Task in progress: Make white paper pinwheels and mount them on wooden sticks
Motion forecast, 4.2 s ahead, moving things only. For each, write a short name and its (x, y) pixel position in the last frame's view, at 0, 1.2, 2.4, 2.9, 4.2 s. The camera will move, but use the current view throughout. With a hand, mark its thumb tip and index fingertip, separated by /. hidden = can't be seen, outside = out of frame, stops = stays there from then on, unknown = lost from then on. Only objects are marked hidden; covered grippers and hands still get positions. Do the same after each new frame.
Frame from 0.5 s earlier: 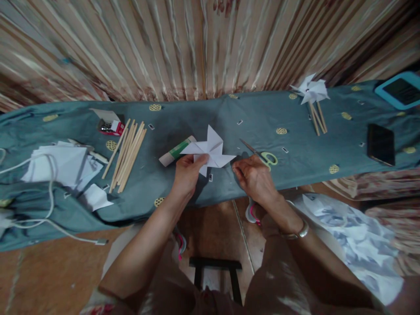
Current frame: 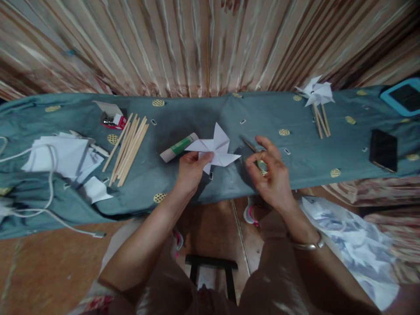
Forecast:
white paper pinwheel: (214, 151) (226, 159) stops
left hand: (215, 154)/(212, 152) (227, 165)/(223, 171) stops
right hand: (246, 164)/(244, 164) (231, 167)/(230, 167) stops

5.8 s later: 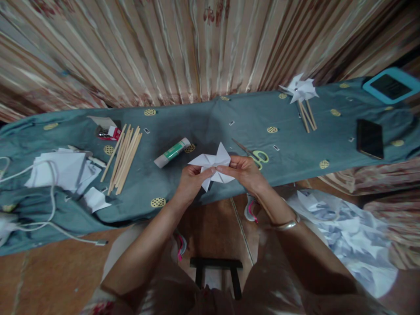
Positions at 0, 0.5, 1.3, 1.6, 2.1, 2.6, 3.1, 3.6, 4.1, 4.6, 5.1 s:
left hand: (220, 169)/(215, 172) (219, 169)/(212, 178) (219, 170)/(209, 177) (219, 169)/(212, 173) (219, 170)/(212, 172) (219, 170)/(213, 166) (219, 170)/(214, 166) (219, 169)/(214, 163) (219, 168)/(215, 164) (218, 168)/(213, 164) (212, 165)/(210, 165)

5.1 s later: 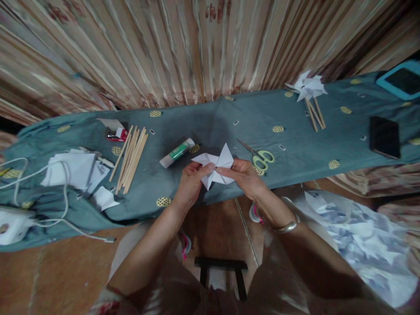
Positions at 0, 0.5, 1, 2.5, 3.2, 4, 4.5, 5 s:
white paper pinwheel: (216, 166) (226, 158) (223, 161) (225, 214) (220, 200) (218, 192) stops
small metal thumbtack: (216, 167) (226, 158) (223, 161) hidden hidden hidden hidden hidden
wooden stick: hidden hidden hidden (221, 218) (220, 211) (220, 209) stops
left hand: (217, 165)/(214, 165) (154, 149)/(155, 147) (138, 159)/(137, 155) (226, 217)/(224, 215) (225, 216)/(222, 214) (225, 211)/(222, 209) (225, 211)/(221, 208) (225, 209)/(223, 206)
right hand: (215, 170)/(215, 166) (227, 160)/(226, 158) (224, 162)/(222, 159) (228, 217)/(227, 217) (228, 199)/(220, 198) (229, 193)/(222, 192) stops

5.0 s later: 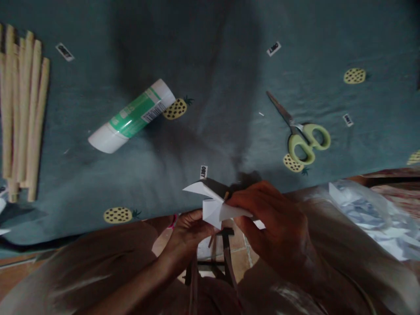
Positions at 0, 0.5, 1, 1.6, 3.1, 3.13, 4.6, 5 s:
white paper pinwheel: (219, 205) (219, 207) (218, 207) (219, 225) (222, 213) (222, 213) (221, 206) (221, 206)
left hand: (227, 229)/(222, 216) (226, 230)/(221, 227) (227, 228)/(221, 226) (227, 236)/(220, 229) (229, 234)/(222, 225) (229, 234)/(222, 223) (233, 232)/(225, 227) (230, 231)/(226, 221)
right hand: (236, 209)/(228, 205) (237, 211)/(227, 209) (235, 210)/(226, 209) (234, 227)/(222, 225) (242, 213)/(231, 210) (241, 212)/(231, 209) (238, 206)/(228, 207) (238, 206)/(230, 208)

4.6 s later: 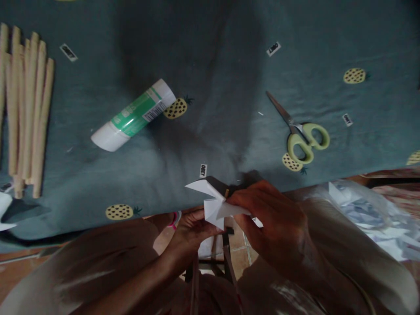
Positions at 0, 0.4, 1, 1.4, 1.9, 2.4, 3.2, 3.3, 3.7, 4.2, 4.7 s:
white paper pinwheel: (220, 204) (220, 204) (249, 274) outside (273, 281) (290, 282) (283, 262) (281, 256) (278, 233) (244, 207) (225, 185)
small metal thumbtack: hidden hidden hidden hidden hidden hidden hidden hidden hidden (246, 205) (227, 184)
wooden stick: (220, 220) (220, 220) (227, 231) (242, 241) (238, 233) (239, 235) (236, 230) (236, 230) (237, 234) (228, 244) (223, 253)
left hand: (232, 229)/(224, 225) (229, 228)/(225, 219) (246, 247)/(233, 237) (262, 261)/(238, 241) (249, 249)/(236, 240) (251, 247)/(239, 238) (246, 240)/(241, 229) (247, 241)/(242, 229) (250, 244)/(240, 236) (244, 245)/(232, 227) (239, 251)/(225, 231)
right hand: (237, 204)/(227, 205) (236, 204)/(229, 205) (292, 274)/(265, 288) (279, 309)/outside (309, 279)/(295, 289) unknown

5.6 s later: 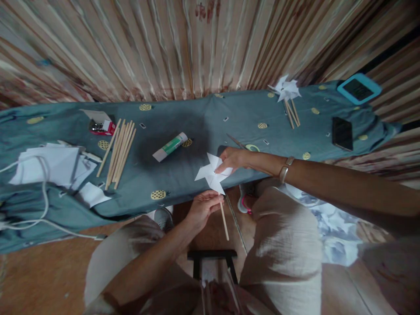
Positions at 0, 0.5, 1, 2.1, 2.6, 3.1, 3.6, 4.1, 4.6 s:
white paper pinwheel: (215, 172) (214, 172) (214, 172) (213, 170) (213, 170) (217, 172) (204, 133) (200, 115) (205, 112)
small metal thumbtack: hidden hidden hidden hidden hidden (218, 172) (204, 133) (200, 115) (205, 112)
wooden stick: (222, 207) (222, 206) (222, 206) (223, 206) (226, 205) (225, 208) (215, 171) (213, 152) (214, 147)
left hand: (226, 197)/(220, 198) (227, 197)/(220, 197) (227, 197)/(220, 198) (228, 197)/(220, 198) (229, 196)/(222, 198) (231, 199)/(224, 199) (222, 164)/(212, 166) (218, 143)/(209, 146) (220, 148)/(214, 150)
right hand: (214, 177)/(218, 170) (213, 179)/(218, 169) (213, 177)/(218, 171) (213, 176)/(218, 171) (212, 177)/(217, 171) (209, 168)/(217, 170) (236, 125)/(219, 145) (211, 165)/(215, 175) (211, 163)/(215, 169)

